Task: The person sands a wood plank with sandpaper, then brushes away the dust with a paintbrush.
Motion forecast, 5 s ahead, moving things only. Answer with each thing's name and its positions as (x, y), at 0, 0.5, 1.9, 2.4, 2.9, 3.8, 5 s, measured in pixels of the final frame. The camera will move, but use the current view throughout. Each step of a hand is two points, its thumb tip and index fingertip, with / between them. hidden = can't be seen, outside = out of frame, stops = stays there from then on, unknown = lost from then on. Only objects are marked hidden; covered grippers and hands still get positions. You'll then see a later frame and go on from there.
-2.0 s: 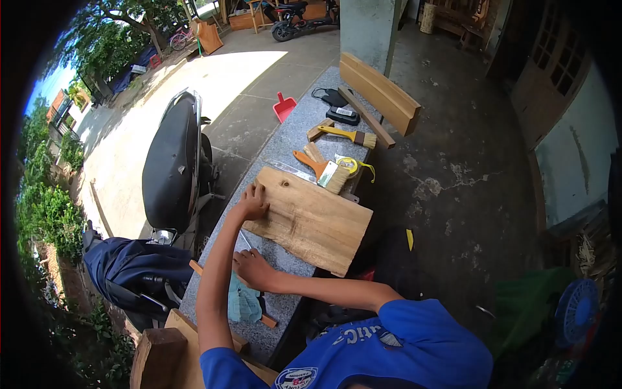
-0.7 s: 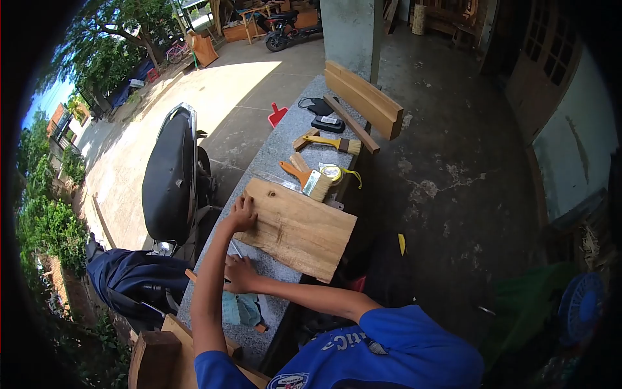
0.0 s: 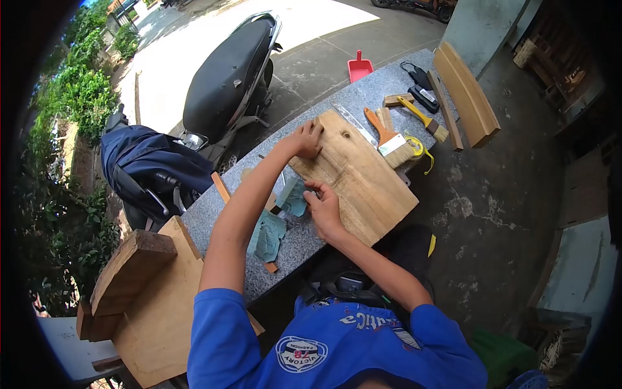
small blue sandpaper piece: (293, 197) (398, 216) (392, 220) (391, 220) (382, 234) (389, 223) hidden
left hand: (320, 147)/(320, 127) (330, 143)/(319, 127) (332, 143)/(318, 128) (331, 144)/(317, 127) (331, 143)/(317, 127) (332, 142)/(318, 128) (329, 59)/(476, 77)
right hand: (304, 193)/(304, 184) (395, 208)/(408, 191) (394, 207)/(394, 187) (395, 208)/(395, 186) (386, 220)/(383, 201) (399, 206)/(401, 185) (376, 242)/(382, 221)

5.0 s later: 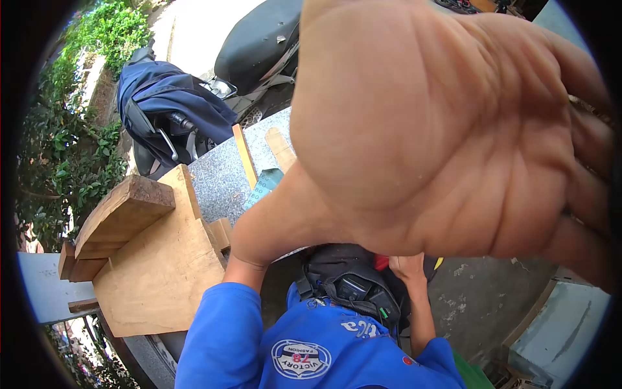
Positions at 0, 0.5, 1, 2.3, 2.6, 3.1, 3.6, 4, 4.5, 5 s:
small blue sandpaper piece: hidden hidden (436, 216) (424, 220) (414, 215) (381, 215) (386, 212) (409, 198) (410, 196) (395, 198)
wide wood plank with a knot: hidden hidden (385, 172) (386, 166) (376, 161) (369, 148) (370, 150) (370, 150) (368, 148) (368, 145)
right hand: (396, 243)/(407, 223) (392, 247)/(398, 234) (419, 224)/(430, 203) (396, 241)/(409, 213) (384, 239)/(393, 211) (363, 236)/(376, 207) (370, 236)/(378, 209) (398, 208)/(412, 186) (398, 204)/(411, 182) (388, 209)/(398, 184)

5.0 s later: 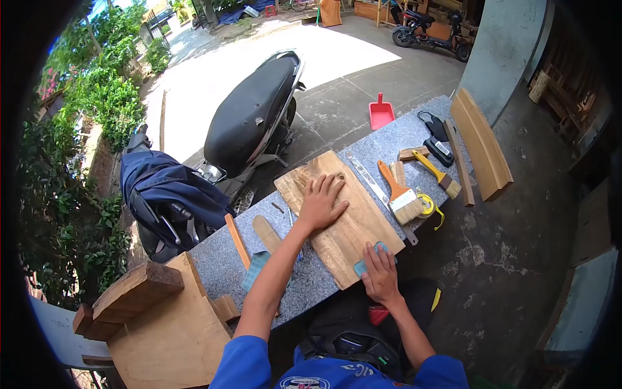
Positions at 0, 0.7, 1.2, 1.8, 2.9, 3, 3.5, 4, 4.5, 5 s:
small blue sandpaper piece: (370, 260) (371, 256) (373, 257) (362, 271) (382, 258) (386, 251) (391, 254) (370, 269) (369, 270) (318, 277)
large blue-green sandpaper sheet: (255, 268) (255, 268) (255, 268) (255, 268) (255, 268) (255, 268) (255, 268) (255, 268) (266, 282) (275, 238)
right hand: (366, 271)/(370, 247) (362, 266)/(366, 245) (357, 268)/(368, 245) (343, 297)/(348, 267) (360, 279)/(372, 248) (358, 277)/(375, 247) (356, 283)/(368, 256) (357, 292)/(351, 273) (362, 290)/(354, 278) (325, 262)/(321, 254)

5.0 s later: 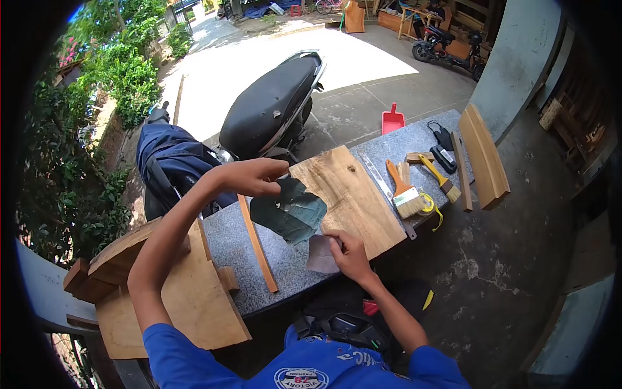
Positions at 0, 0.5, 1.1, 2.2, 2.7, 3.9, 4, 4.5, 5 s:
small blue sandpaper piece: (323, 254) (295, 249) stops
large blue-green sandpaper sheet: (289, 210) (320, 205) (337, 221) (363, 232) (358, 245) (379, 228) (373, 233) (383, 238) (364, 226)
left hand: (275, 190)/(273, 182) (315, 198)/(324, 167) (333, 203)/(343, 186) (334, 237)/(359, 220) (354, 235)/(371, 217) (346, 189)/(343, 172) (346, 188)/(343, 172) unknown
right hand: (330, 240)/(328, 232) (327, 214)/(343, 177) (354, 253)/(349, 211) (371, 229)/(373, 219) (367, 248)/(358, 227) (361, 253)/(373, 227) (356, 256)/(371, 231) (362, 256)/(384, 233) (361, 238)/(371, 217)

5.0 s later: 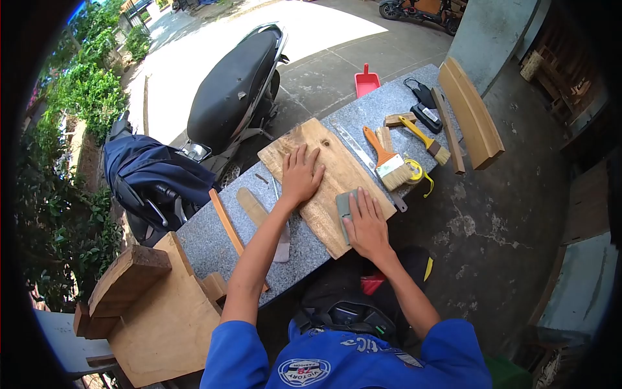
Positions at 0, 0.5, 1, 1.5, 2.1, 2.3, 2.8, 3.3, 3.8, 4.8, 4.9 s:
large blue-green sandpaper sheet: (347, 206) (320, 204) (310, 191) (325, 195) (311, 188) (318, 185) (323, 173) (325, 168) (318, 160) (306, 161) (309, 168)
left hand: (322, 167)/(316, 149) (305, 159)/(307, 150) (294, 156)/(300, 149) (317, 192)/(297, 174) (301, 187)/(293, 171) (308, 180)/(297, 163) (332, 180)/(328, 160) (331, 176)/(325, 156) (325, 165)/(315, 145) (313, 163)/(300, 145) (316, 171)/(304, 152)
right hand: (346, 220)/(354, 195) (328, 219)/(323, 192) (313, 206)/(313, 180) (341, 205)/(343, 187) (337, 210)/(340, 194) (339, 211)/(339, 196) (337, 214)/(348, 189) unknown

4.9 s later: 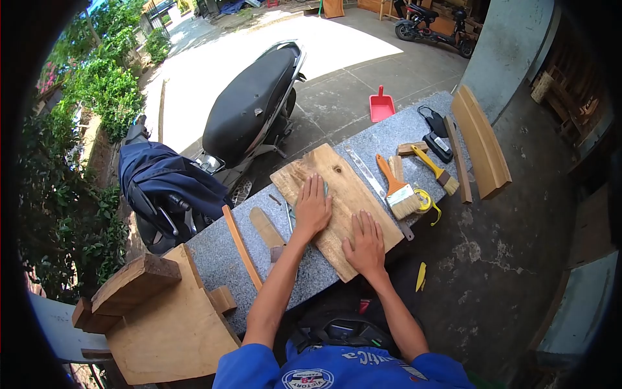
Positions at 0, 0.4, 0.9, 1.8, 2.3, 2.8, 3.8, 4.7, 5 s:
large blue-green sandpaper sheet: (322, 193) (313, 199) (336, 216) (330, 215) (326, 188) (346, 219) (354, 245) (373, 255) (373, 254)
left hand: (328, 196)/(318, 177) (307, 191)/(302, 175) (333, 205)/(336, 195) (308, 168)/(300, 156) stops
right hand: (346, 240)/(356, 215) (347, 240)/(356, 215) (345, 203)/(331, 197) (322, 226)/(320, 202) (320, 197)/(320, 177) (337, 231)/(334, 207) (346, 260)/(345, 235) (361, 269)/(359, 245) (357, 273)/(356, 250)

